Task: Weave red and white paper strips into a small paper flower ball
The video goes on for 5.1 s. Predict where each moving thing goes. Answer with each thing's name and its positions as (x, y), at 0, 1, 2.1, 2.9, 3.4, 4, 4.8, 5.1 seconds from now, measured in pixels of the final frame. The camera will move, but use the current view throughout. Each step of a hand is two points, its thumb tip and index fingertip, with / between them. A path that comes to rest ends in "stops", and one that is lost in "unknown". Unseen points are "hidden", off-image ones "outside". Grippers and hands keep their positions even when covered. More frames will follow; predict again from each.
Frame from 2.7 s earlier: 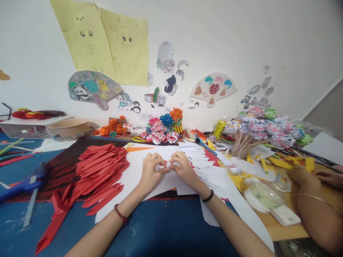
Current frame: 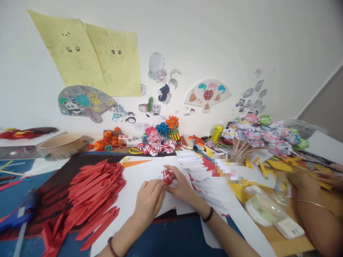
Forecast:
red and white paper flower ball: (167, 176) (163, 180) (168, 179) (166, 179) (165, 179) (167, 183) (169, 189) (170, 190)
left hand: (162, 189)/(167, 185) (165, 192)/(165, 194) (165, 191)/(168, 189) (165, 186)/(166, 186) (163, 183)/(163, 183) (163, 184)/(165, 185) (164, 182)/(163, 186) (164, 181)/(164, 185)
right hand: (163, 187)/(165, 167) (168, 188)/(169, 190) (171, 186)/(173, 192) (170, 181)/(171, 185) (168, 181)/(169, 184) (170, 180)/(171, 186) (164, 200)/(158, 182) (164, 200)/(157, 182)

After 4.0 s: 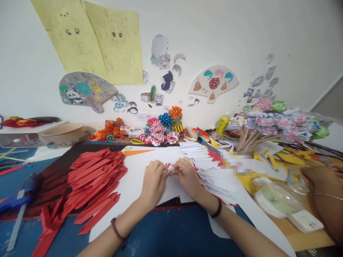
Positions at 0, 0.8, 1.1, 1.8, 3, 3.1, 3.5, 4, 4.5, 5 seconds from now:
red and white paper flower ball: (170, 169) (172, 174) (173, 176) (174, 169) (176, 167) (171, 165) (167, 167) (164, 167) (163, 169) (166, 168)
left hand: (166, 170)/(168, 172) (167, 167)/(166, 171) (167, 166)/(166, 171) (174, 179)/(176, 174) (168, 177)/(168, 179) (166, 176)/(163, 181) (165, 178)/(161, 183) (165, 178)/(163, 183) (165, 180)/(166, 183) (165, 179)/(166, 180)
right hand: (173, 167)/(174, 173) (166, 185)/(160, 167) (167, 186)/(160, 168) (170, 180)/(169, 153) (170, 176)/(171, 153) (169, 175)/(172, 155) (165, 181)/(169, 175) (170, 177)/(169, 176) (173, 179)/(171, 181) (174, 178)/(172, 181)

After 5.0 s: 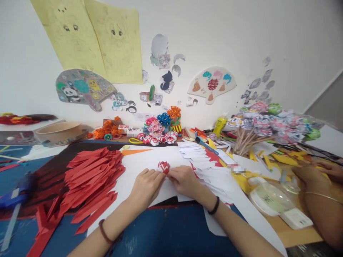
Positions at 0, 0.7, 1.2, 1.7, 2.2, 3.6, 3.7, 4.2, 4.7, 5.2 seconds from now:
red and white paper flower ball: (164, 168) (165, 169) (165, 168) (165, 169) (165, 168) (168, 175) (169, 171) (169, 172) (174, 164) (172, 170)
left hand: (163, 178)/(164, 179) (163, 174)/(164, 177) (163, 174)/(164, 176) (162, 171)/(163, 174) (162, 169)/(162, 171) (165, 171)/(165, 172) (165, 171)/(165, 172) (165, 172)/(165, 175) (165, 170)/(164, 158) (169, 175)/(172, 161)
right hand: (172, 177)/(170, 180) (172, 175)/(169, 176) (170, 174)/(168, 175) (166, 172)/(168, 173) (167, 172)/(168, 156) (168, 177)/(160, 159) (168, 177)/(161, 157) (164, 185)/(161, 158) (169, 175)/(172, 149) (170, 180)/(167, 154)

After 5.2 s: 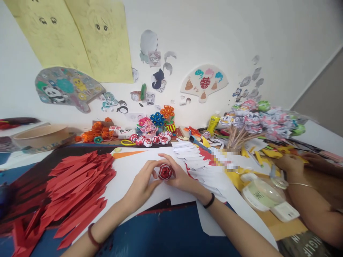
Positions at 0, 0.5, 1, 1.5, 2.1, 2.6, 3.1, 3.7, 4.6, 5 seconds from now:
red and white paper flower ball: (165, 172) (160, 170) (158, 171) (160, 173) (162, 172) (161, 171) (159, 168) (160, 169) (161, 169) (160, 172)
left hand: (161, 178)/(165, 163) (163, 179)/(160, 162) (160, 181)/(158, 163) (158, 179)/(156, 158) (158, 179)/(160, 164) (157, 181)/(158, 167) (157, 177)/(155, 163) (153, 172)/(156, 165) (154, 171)/(155, 166) (156, 173)/(156, 167)
right hand: (163, 183)/(160, 155) (162, 183)/(157, 158) (162, 184)/(157, 160) (160, 184)/(158, 158) (162, 183)/(158, 162) (163, 179)/(159, 162) (160, 179)/(158, 158) (160, 180)/(158, 162) (163, 178)/(159, 160) (161, 181)/(157, 164)

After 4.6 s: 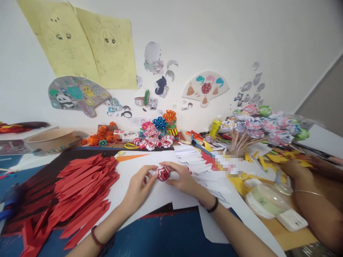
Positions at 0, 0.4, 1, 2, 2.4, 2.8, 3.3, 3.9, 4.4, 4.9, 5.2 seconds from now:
red and white paper flower ball: (163, 173) (163, 176) (162, 177) (164, 183) (167, 180) (166, 179) (162, 178) stops
left hand: (156, 175)/(158, 169) (158, 177)/(158, 171) (154, 179)/(156, 178) (157, 184)/(159, 183) (158, 184)/(161, 182) (160, 183)/(161, 184) stops
right hand: (165, 182)/(161, 164) (163, 185)/(159, 168) (161, 188)/(158, 170) (159, 191)/(156, 179) (160, 187)/(158, 174) (161, 188)/(160, 169) (164, 177)/(161, 171) stops

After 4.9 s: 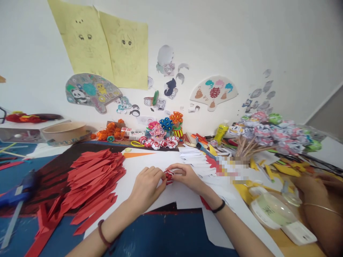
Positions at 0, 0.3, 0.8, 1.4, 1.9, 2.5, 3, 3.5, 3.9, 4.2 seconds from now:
red and white paper flower ball: (168, 177) (167, 176) (168, 176) (168, 177) (170, 175) (170, 177) (174, 174) (173, 174) stops
right hand: (170, 176)/(168, 170) (170, 176)/(167, 170) (169, 177)/(166, 170) (170, 180)/(167, 171) (171, 184)/(167, 167) (169, 191)/(163, 169) (170, 186)/(165, 166) (170, 188)/(165, 167) (171, 184)/(165, 166) (171, 180)/(167, 164)

